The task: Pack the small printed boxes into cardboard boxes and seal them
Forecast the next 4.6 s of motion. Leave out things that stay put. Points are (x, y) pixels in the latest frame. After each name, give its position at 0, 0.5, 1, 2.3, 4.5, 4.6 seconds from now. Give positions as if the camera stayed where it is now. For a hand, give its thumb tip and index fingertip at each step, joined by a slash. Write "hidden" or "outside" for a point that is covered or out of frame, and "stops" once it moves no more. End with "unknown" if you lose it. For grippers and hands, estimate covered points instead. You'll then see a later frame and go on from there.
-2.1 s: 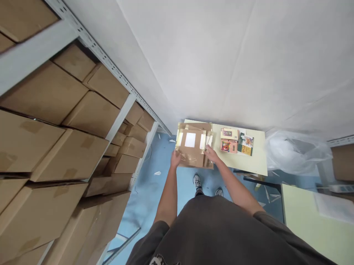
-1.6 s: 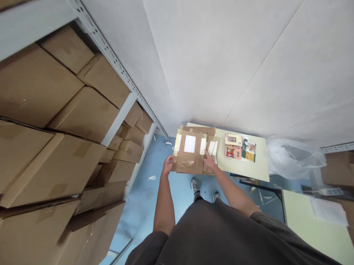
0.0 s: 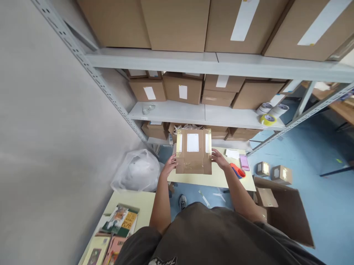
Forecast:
brown cardboard box with white label: (194, 151) (200, 150) (204, 156) (208, 158) (206, 164) (205, 164)
left hand: (179, 162)/(178, 154) (187, 155)/(186, 149) (208, 163)/(204, 159) (200, 157)/(197, 149) (200, 160)/(196, 155) (201, 159)/(195, 154)
right hand: (210, 156)/(210, 150) (213, 157)/(215, 150) (209, 175)/(208, 166) (218, 167)/(219, 159) (213, 166)/(216, 161) (213, 166)/(217, 162)

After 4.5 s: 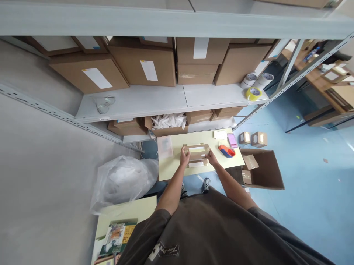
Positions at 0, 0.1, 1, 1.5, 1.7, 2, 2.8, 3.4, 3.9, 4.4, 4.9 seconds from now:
brown cardboard box with white label: (197, 155) (197, 155) (202, 154) (204, 154) (203, 156) (202, 157) (203, 159) (207, 159) stops
orange and blue tape dispenser: (226, 151) (226, 151) (224, 149) (224, 147) (214, 146) (207, 153) (208, 152) (210, 151) (208, 152) (207, 152) (212, 152)
left hand: (190, 152)/(185, 147) (191, 152)/(183, 147) (193, 150)/(186, 148) (194, 150)/(186, 148) (195, 150)/(188, 147) (195, 151)/(189, 147) (197, 148)/(197, 151) (191, 150)/(191, 152) (190, 152)/(192, 156) unknown
right hand: (205, 155)/(206, 149) (205, 155)/(207, 149) (229, 152)/(228, 148) (226, 151)/(226, 148) (218, 151)/(218, 146) (208, 156)/(209, 154) (208, 156)/(211, 154) (209, 153)/(213, 152) (206, 154)/(210, 153) (206, 154)/(211, 153) (212, 155)/(216, 152)

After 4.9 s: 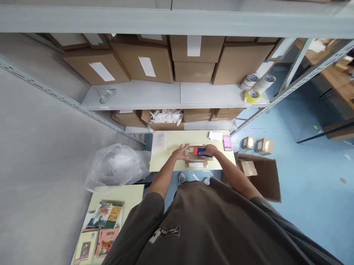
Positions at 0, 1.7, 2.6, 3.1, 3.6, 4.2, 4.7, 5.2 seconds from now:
brown cardboard box with white label: (195, 157) (202, 155) (193, 144) stops
orange and blue tape dispenser: (201, 152) (224, 157) stops
left hand: (188, 159)/(188, 146) (194, 158)/(190, 144) (184, 146)/(182, 141) (185, 150)/(182, 142) (185, 157)/(181, 148) (192, 155)/(190, 144) (186, 153)/(181, 141) (188, 153)/(186, 146)
right hand: (199, 154)/(205, 152) (211, 151)/(213, 152) (204, 146)/(207, 141) (203, 149)/(205, 144) unknown

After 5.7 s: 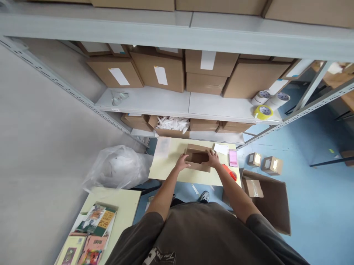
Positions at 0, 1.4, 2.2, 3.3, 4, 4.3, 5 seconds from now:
small box in bubble wrap: (163, 146) (156, 149) (194, 150) (192, 157) (197, 158) (195, 158) hidden
right hand: (202, 163)/(206, 151) (159, 151)/(165, 144) unknown

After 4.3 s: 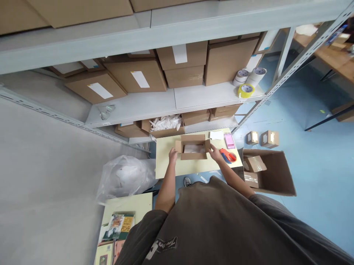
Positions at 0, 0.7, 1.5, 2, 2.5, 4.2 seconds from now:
brown cardboard box with white label: (193, 147) (193, 147) (192, 150) (191, 148) hidden (198, 157)
right hand: (206, 153)/(206, 146) (203, 153)/(201, 148) (202, 152)/(200, 145) (226, 152)/(226, 144) (225, 160)/(225, 155) unknown

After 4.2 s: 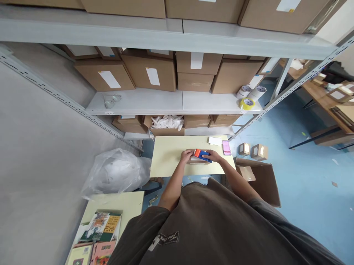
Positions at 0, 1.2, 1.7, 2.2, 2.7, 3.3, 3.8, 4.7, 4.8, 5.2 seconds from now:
brown cardboard box with white label: (197, 158) (197, 157) (200, 157) (197, 155) (183, 154) (205, 155) (203, 152) (193, 155) (198, 155) (206, 156)
orange and blue tape dispenser: hidden (206, 154) (207, 153) (224, 156) (189, 152) (213, 153) (227, 155) (194, 153) (199, 153) (202, 152)
left hand: (194, 151)/(194, 153) (187, 154)/(185, 155) (192, 152)/(189, 151) (187, 152)/(187, 153) (176, 148)/(176, 147) (199, 147)/(196, 146) (198, 145)/(196, 145) (185, 150)/(183, 148) (190, 150)/(188, 149) (198, 150)/(195, 149)

